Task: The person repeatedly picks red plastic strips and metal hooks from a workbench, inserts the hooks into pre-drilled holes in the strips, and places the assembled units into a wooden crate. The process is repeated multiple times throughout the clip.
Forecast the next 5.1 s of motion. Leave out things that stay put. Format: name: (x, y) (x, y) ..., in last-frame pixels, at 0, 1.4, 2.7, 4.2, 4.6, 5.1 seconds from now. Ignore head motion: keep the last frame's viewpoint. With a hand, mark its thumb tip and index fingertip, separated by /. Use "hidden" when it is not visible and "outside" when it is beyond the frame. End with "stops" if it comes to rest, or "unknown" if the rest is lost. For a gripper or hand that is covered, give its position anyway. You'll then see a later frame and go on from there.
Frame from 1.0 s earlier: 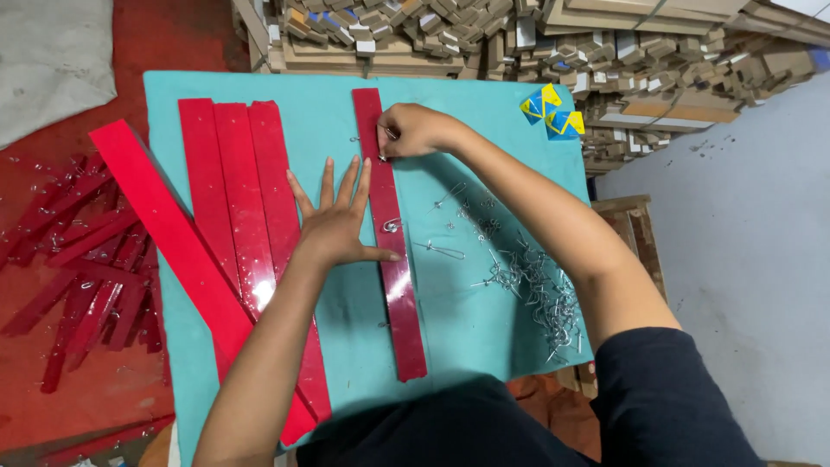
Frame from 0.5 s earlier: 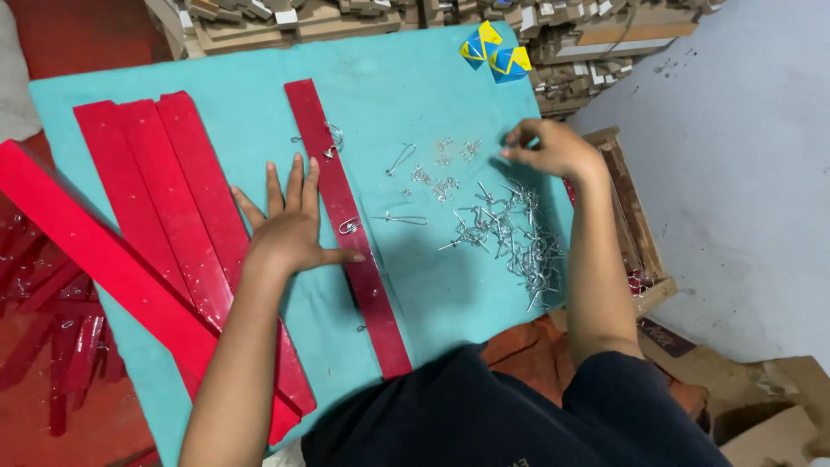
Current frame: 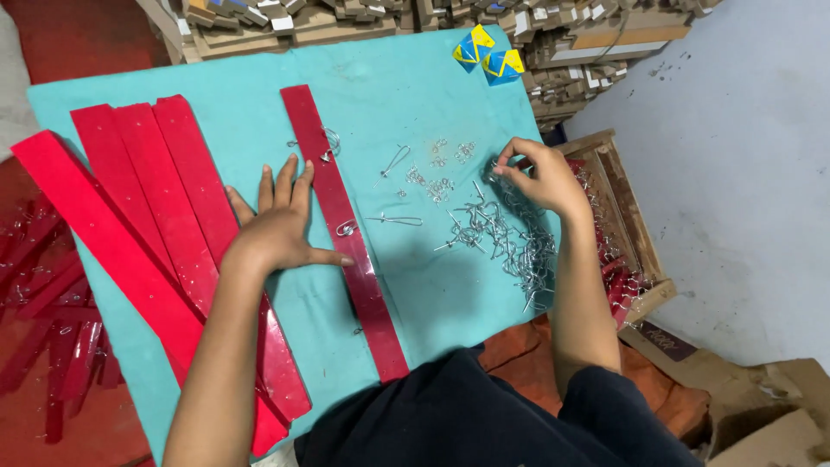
dark red plastic strip: (345, 233) (348, 236) (346, 241) (335, 212) (339, 207) (341, 206)
metal hook: (497, 173) (312, 96) (305, 98) (291, 63) stops
metal hook: hidden hidden hidden (366, 188) (395, 230) (385, 240)
left hand: (349, 269)/(307, 164) (355, 248)/(308, 138) (352, 252)/(309, 140) (338, 213)/(303, 140) (358, 222)/(310, 148) (362, 245)/(314, 147)
right hand: (498, 170)/(497, 164) (318, 93)/(320, 90) (306, 101)/(306, 94) (356, 209)/(359, 182) (372, 238)/(373, 211) (372, 255)/(368, 248)

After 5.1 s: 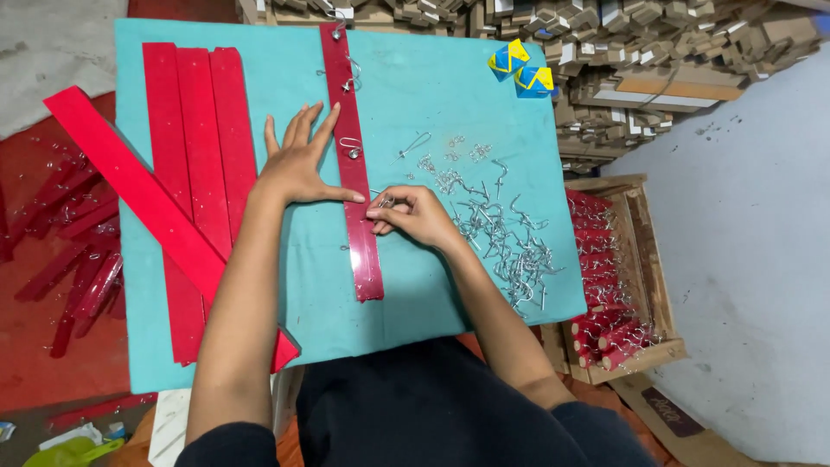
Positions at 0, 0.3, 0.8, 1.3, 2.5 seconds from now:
metal hook: (385, 202) (375, 202) (365, 210) stops
metal hook: hidden hidden hidden (450, 181) (400, 263)
right hand: (370, 215)/(369, 209) (361, 216)/(365, 208) (352, 221)/(356, 192) (436, 197)/(443, 172) (396, 261)/(399, 264)

